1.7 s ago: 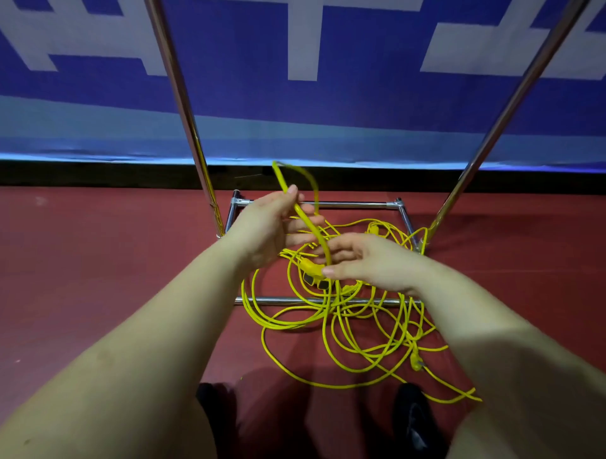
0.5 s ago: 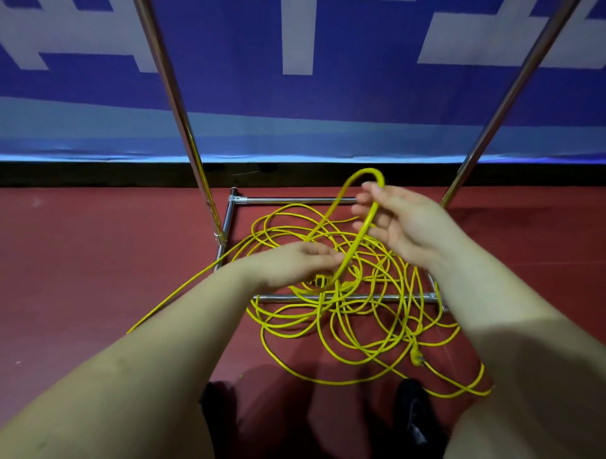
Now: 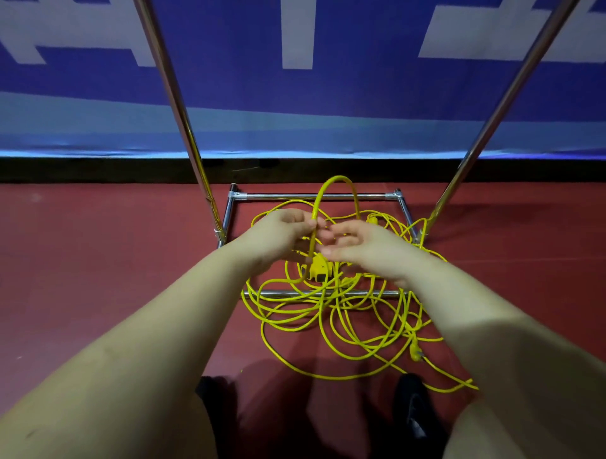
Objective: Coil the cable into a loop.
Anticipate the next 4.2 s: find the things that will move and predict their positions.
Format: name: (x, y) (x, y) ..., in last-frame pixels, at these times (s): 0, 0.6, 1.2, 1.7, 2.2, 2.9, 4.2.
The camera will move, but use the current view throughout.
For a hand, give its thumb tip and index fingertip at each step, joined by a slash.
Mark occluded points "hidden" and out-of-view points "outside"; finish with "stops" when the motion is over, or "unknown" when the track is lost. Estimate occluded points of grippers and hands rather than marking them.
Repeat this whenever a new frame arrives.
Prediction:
yellow extension cable: (312, 246) (347, 234) (344, 220) (338, 180) (369, 156) (353, 143) (297, 198)
left hand: (316, 219)/(328, 226) (334, 254)/(347, 264) (322, 168)/(337, 165) (335, 196)/(354, 196) (343, 98)/(362, 96) (345, 24)/(369, 40) (299, 148)/(312, 149)
right hand: (318, 252)/(318, 231) (378, 176)/(370, 176) (341, 229)/(340, 221) (365, 113)/(360, 110) (355, 150)/(345, 140) (340, 135)/(333, 134) (321, 200)/(318, 175)

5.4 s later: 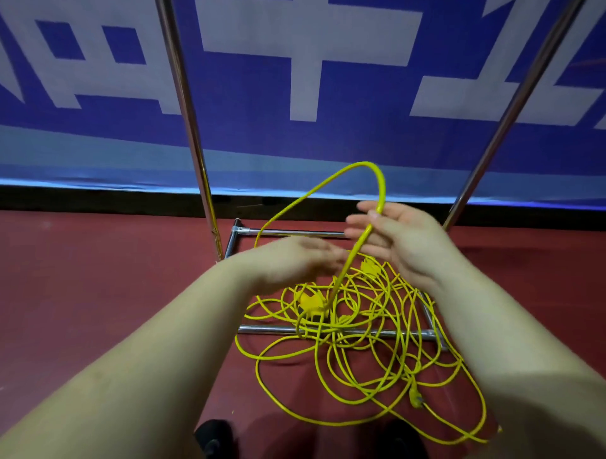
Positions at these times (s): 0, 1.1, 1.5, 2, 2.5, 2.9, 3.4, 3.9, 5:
yellow extension cable: (352, 256) (314, 263) (346, 265) (324, 275) (365, 264) (346, 262) (366, 242) (343, 256) (369, 233)
left hand: (341, 254)/(354, 260) (321, 225)/(333, 230) (340, 258)/(350, 261) (320, 224)/(331, 232) (363, 277)/(373, 270) (332, 212)/(342, 210) (358, 254)/(366, 255) (319, 190)/(335, 188) (362, 245)/(372, 244)
right hand: (366, 211)/(356, 205) (328, 250)/(324, 237) (357, 218)/(343, 216) (337, 264)/(329, 258) (386, 203)/(379, 197) (338, 277)/(331, 255) (389, 192)/(385, 183) (337, 257)/(330, 254) (383, 205)/(373, 207)

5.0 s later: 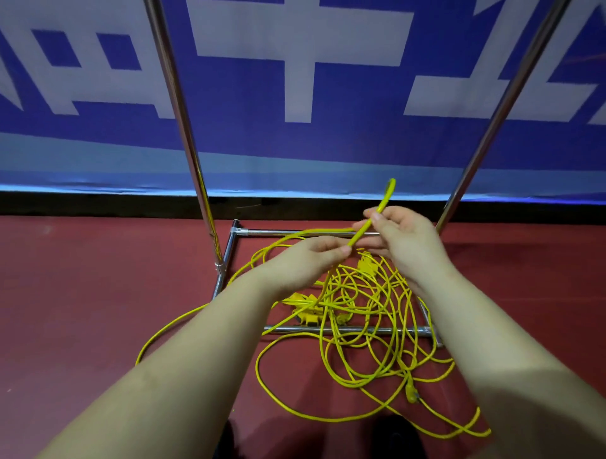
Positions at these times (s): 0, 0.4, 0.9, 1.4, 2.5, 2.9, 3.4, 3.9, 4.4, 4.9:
yellow extension cable: (358, 237) (332, 252) (350, 227) (331, 229) (349, 240) (302, 255) (334, 238) (310, 243) (318, 224) (295, 231)
left hand: (351, 249)/(361, 247) (336, 217)/(347, 217) (349, 240)/(356, 243) (322, 196)/(325, 188) (345, 243)/(358, 258) (298, 210)/(312, 229) (321, 240)/(334, 242) (304, 213)/(313, 210) (312, 231)/(320, 236) (272, 202)/(284, 195)
right hand: (371, 209)/(361, 212) (324, 277)/(327, 249) (367, 185)/(360, 184) (325, 234)/(321, 237) (371, 192)/(363, 192) (317, 266)/(309, 249) (342, 213)/(341, 213) (307, 261)/(306, 258) (341, 188)/(333, 187) (288, 242)/(295, 238)

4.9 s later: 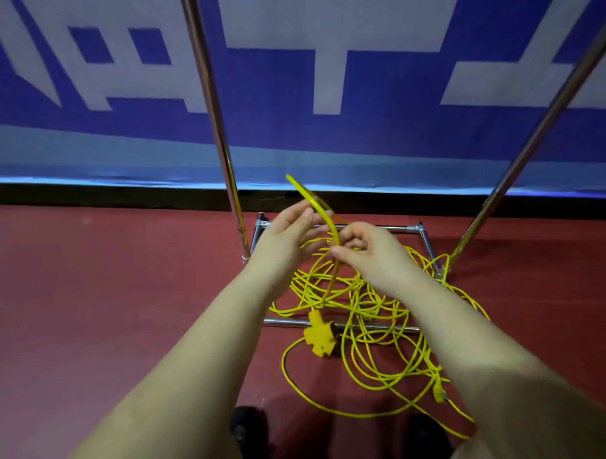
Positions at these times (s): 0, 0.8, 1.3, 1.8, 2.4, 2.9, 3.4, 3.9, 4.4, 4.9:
yellow extension cable: (335, 238) (342, 271) (351, 235) (359, 239) (345, 259) (375, 252) (359, 255) (380, 260) (356, 255) (366, 247)
left hand: (313, 209)/(324, 202) (336, 230)/(345, 242) (351, 257)/(355, 254) (337, 190)/(353, 198) (348, 220)/(355, 234) (360, 227)/(378, 239) (350, 210)/(363, 223) (374, 276)/(378, 283) (338, 207)/(350, 209) (364, 261)/(361, 270)
right hand: (327, 249)/(336, 246) (333, 312)/(327, 278) (381, 191)/(376, 192) (342, 247)/(342, 250) (367, 237)/(365, 215) (377, 224)/(377, 216) (352, 266)/(349, 249) (407, 206)/(404, 200) (350, 267)/(346, 260) (397, 200)/(396, 197)

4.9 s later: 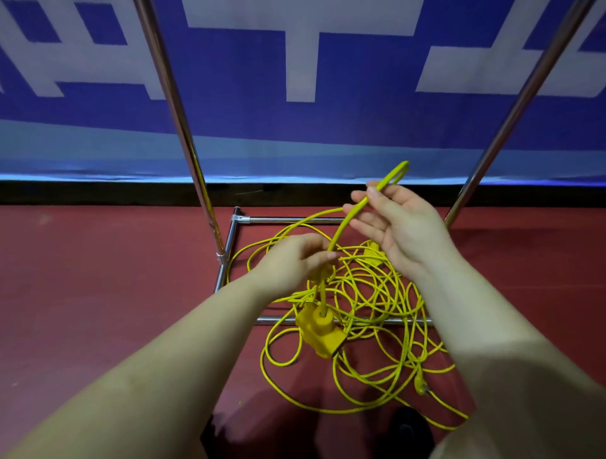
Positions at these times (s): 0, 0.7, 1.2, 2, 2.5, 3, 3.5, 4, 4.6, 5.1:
yellow extension cable: (337, 237) (322, 236) (343, 231) (346, 229) (348, 230) (349, 235) (353, 229) (349, 233) (343, 225) (338, 243)
left hand: (336, 252)/(333, 262) (323, 208)/(333, 207) (335, 217)/(342, 222) (329, 204)/(330, 225) (329, 220)/(338, 225) (327, 213)/(326, 226) (327, 209)/(329, 212) (322, 209)/(323, 208) (310, 199)/(315, 218) (350, 224)/(321, 227)
right hand: (369, 184)/(367, 182) (317, 242)/(322, 243) (343, 216)/(342, 221) (344, 212)/(340, 208) (363, 204)/(361, 202) (359, 205)/(355, 203) (366, 204)/(366, 202) (365, 203)/(361, 202) (369, 202)/(366, 204) (343, 216)/(344, 218)

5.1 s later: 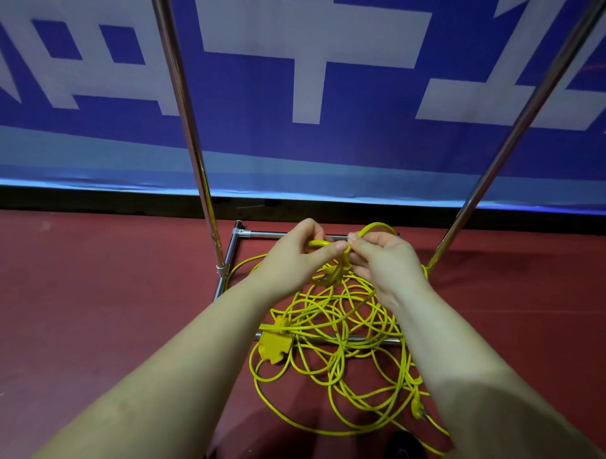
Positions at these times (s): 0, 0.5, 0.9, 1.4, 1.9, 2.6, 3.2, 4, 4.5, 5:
yellow extension cable: (341, 260) (345, 262) (356, 248) (332, 249) (315, 263) (325, 265) (315, 249) (330, 284) (328, 285) (336, 303)
left hand: (354, 243)/(325, 245) (324, 251)/(309, 249) (299, 247)/(305, 266) (301, 238)/(306, 258) (212, 199)/(219, 208) (305, 251)/(309, 267) (276, 224)/(287, 244) (306, 236)/(313, 254) (290, 250)/(303, 271) (311, 246)/(314, 267)
right hand: (346, 234)/(347, 236) (383, 224)/(387, 228) (423, 227)/(423, 227) (343, 255)/(353, 248) (344, 306)/(347, 318) (332, 264)/(331, 262) (394, 212)/(392, 224) (336, 253)/(351, 265) (369, 238)/(378, 243) (343, 263)/(363, 282)

